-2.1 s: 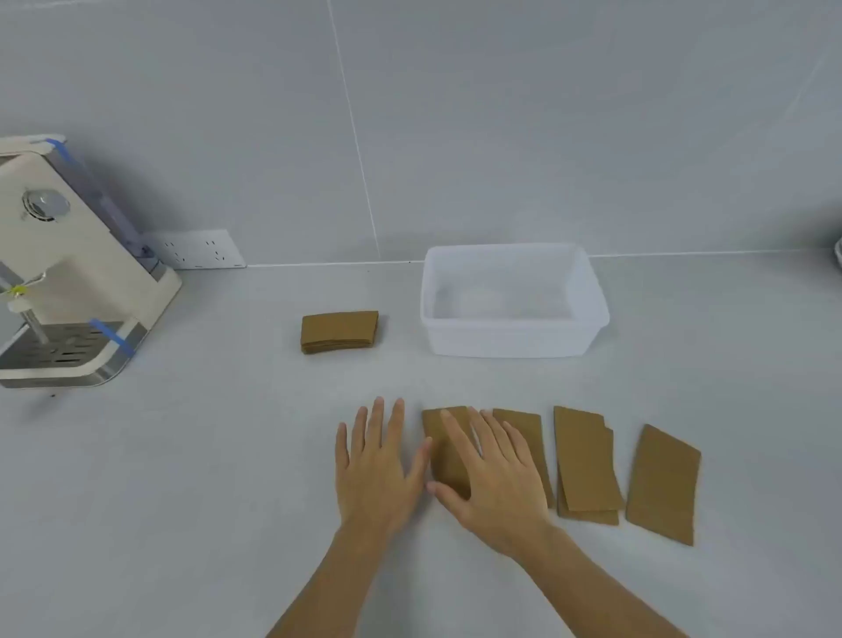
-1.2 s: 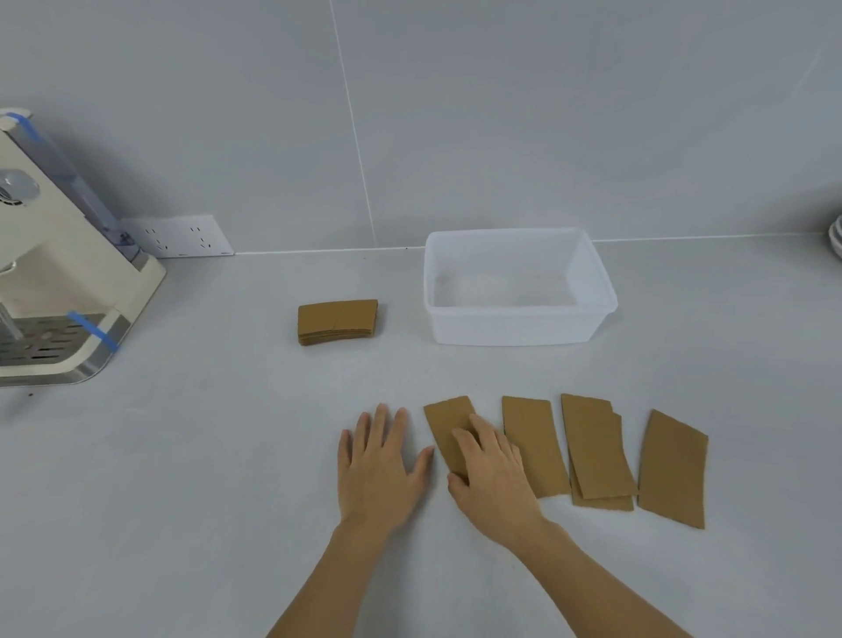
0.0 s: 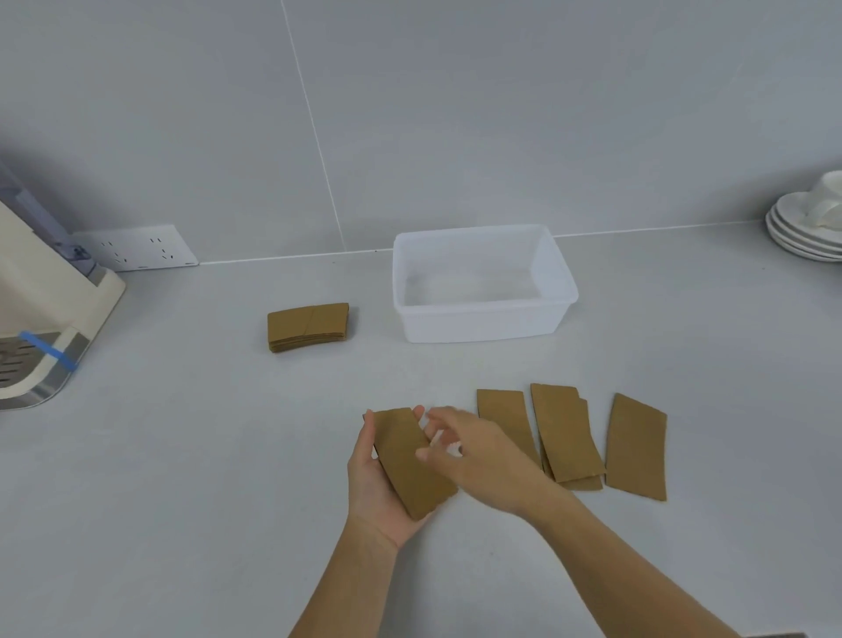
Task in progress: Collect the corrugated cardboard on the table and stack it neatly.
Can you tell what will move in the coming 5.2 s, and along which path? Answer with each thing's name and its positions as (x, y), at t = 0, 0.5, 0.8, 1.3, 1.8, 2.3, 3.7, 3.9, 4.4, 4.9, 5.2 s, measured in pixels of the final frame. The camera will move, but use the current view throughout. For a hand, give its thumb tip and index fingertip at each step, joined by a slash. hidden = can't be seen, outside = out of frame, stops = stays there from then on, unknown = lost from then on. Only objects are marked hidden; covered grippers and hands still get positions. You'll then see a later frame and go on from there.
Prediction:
brown corrugated cardboard sleeve: (507, 428) (507, 428) (501, 426) (433, 428) (443, 455) (519, 469) hidden hidden hidden hidden hidden
brown corrugated cardboard sleeve: (637, 446) (637, 446) (637, 446) (637, 446) (637, 446) (637, 446) (483, 430) (476, 437) (490, 468) stops
left hand: (380, 405)/(433, 407) (387, 417)/(436, 415) (386, 419)/(434, 417) (392, 403)/(445, 405) (436, 413)/(469, 412) (503, 408)/(534, 423) (473, 394)/(518, 399) (475, 402)/(504, 402) (487, 409)/(507, 422) (478, 416)/(497, 423) (479, 411)/(498, 416)
right hand: (415, 444)/(413, 411) (480, 435)/(504, 392) (487, 439)/(495, 410) (424, 445)/(429, 419) (426, 471)/(426, 443) (567, 403)/(571, 391) (478, 437)/(488, 411) (468, 450)/(476, 422) (527, 401)/(539, 391) (547, 432)/(582, 412) (561, 429)/(585, 411)

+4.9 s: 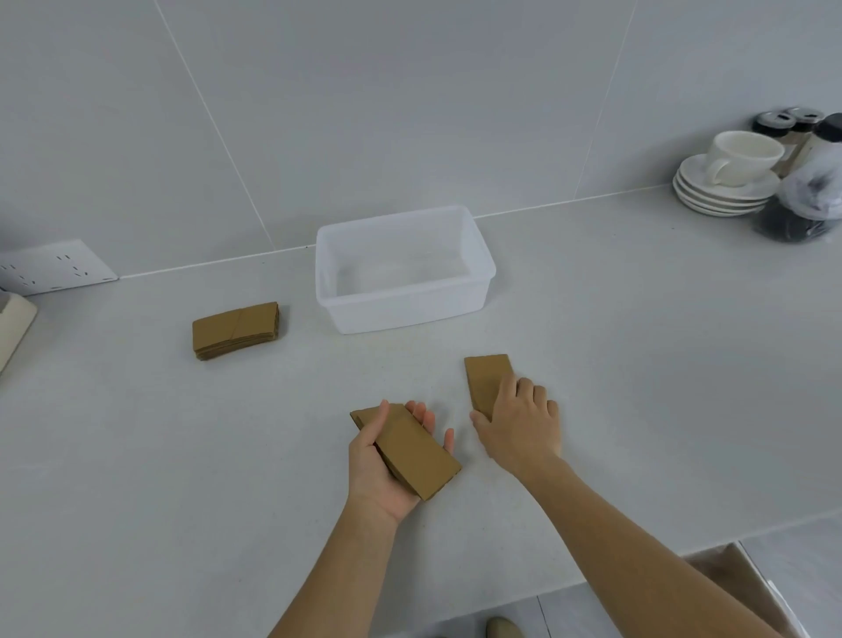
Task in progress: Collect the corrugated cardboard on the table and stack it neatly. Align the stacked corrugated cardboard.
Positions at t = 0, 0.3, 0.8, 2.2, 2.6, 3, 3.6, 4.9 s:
brown corrugated cardboard sleeve: (492, 389) (495, 392) (404, 381) (420, 441) (415, 442) (412, 433) hidden hidden
brown corrugated cardboard sleeve: (490, 433) (490, 433) (490, 433) (490, 433) (498, 395) (478, 396) (360, 445) (443, 436)
brown corrugated cardboard sleeve: (412, 451) (414, 446) (389, 434) hidden hidden hidden hidden hidden
left hand: (398, 396)/(420, 401) (398, 392)/(421, 394) (363, 380)/(404, 377) (403, 390)/(421, 390) (394, 394)/(414, 392) (381, 380)/(413, 384) (354, 386)/(405, 387) (450, 420)/(466, 406)
right hand: (474, 404)/(507, 381) (486, 399)/(509, 380) (396, 403)/(411, 367) (472, 377)/(494, 351) (479, 412)/(505, 389) (467, 400)/(483, 387) (377, 436)/(387, 403) (425, 395)/(410, 379)

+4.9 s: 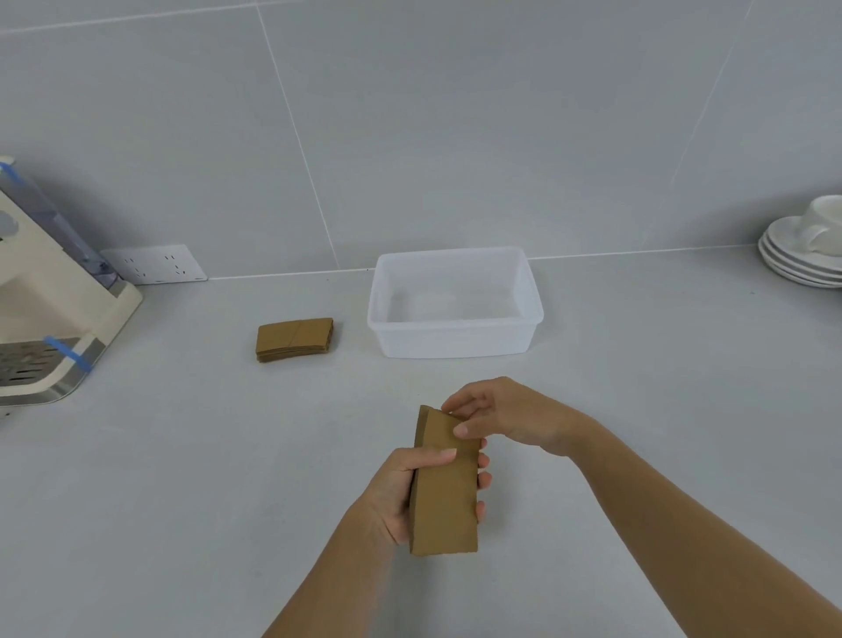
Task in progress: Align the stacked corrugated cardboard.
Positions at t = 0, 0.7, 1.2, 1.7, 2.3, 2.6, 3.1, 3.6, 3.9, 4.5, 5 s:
brown corrugated cardboard sleeve: (446, 483) (463, 414) (448, 420) (403, 407) (278, 317) (265, 295) (280, 320) (284, 327) (283, 327) hidden hidden
stack of brown cardboard sleeves: (295, 339) (295, 339) (295, 339) (295, 339) (295, 339) (295, 339) (295, 339) (295, 339) (287, 342) (282, 346) (278, 343)
left hand: (470, 463)/(490, 450) (390, 408)/(439, 417) (423, 452)/(424, 437) (369, 428)/(368, 410) (251, 326)/(254, 315) (238, 301)/(243, 295) (259, 328)/(259, 329) (266, 325)/(256, 338) (281, 330)/(266, 335) (275, 361)/(267, 337) (248, 324)/(259, 340)
right hand: (451, 432)/(440, 413) (489, 383)/(484, 371) (481, 395)/(481, 385) (442, 389)/(442, 380) (325, 312)/(328, 304) (309, 292)/(316, 288) (316, 318)/(319, 317) (312, 317)/(332, 327) (299, 326)/(318, 330) (297, 362)/(307, 334) (309, 316)/(301, 328)

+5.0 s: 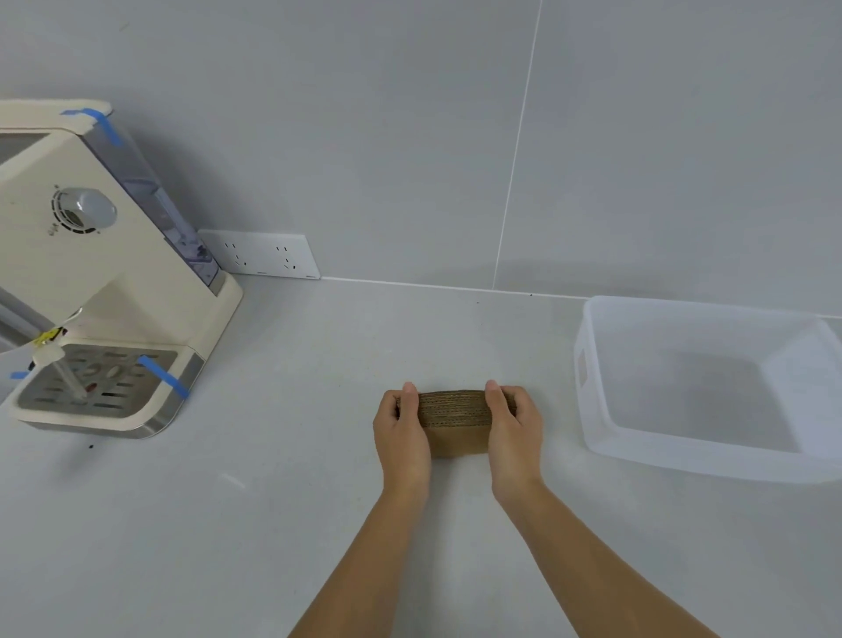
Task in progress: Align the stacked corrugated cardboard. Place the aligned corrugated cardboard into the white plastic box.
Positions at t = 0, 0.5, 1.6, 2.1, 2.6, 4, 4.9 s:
stack of brown cardboard sleeves: (455, 422) (463, 424) (454, 436) (459, 436) (465, 437) (752, 336) (687, 354)
left hand: (408, 381)/(422, 407) (424, 386)/(429, 373) (439, 458)/(423, 407) (425, 463)/(418, 415) (422, 462)/(417, 418) (688, 319)/(680, 333) (645, 340)/(645, 349)
right hand: (491, 380)/(482, 399) (494, 386)/(482, 388) (503, 395)/(497, 422) (497, 392)/(484, 408) (507, 463)/(507, 413) (811, 345)/(790, 340) (727, 360)/(712, 365)

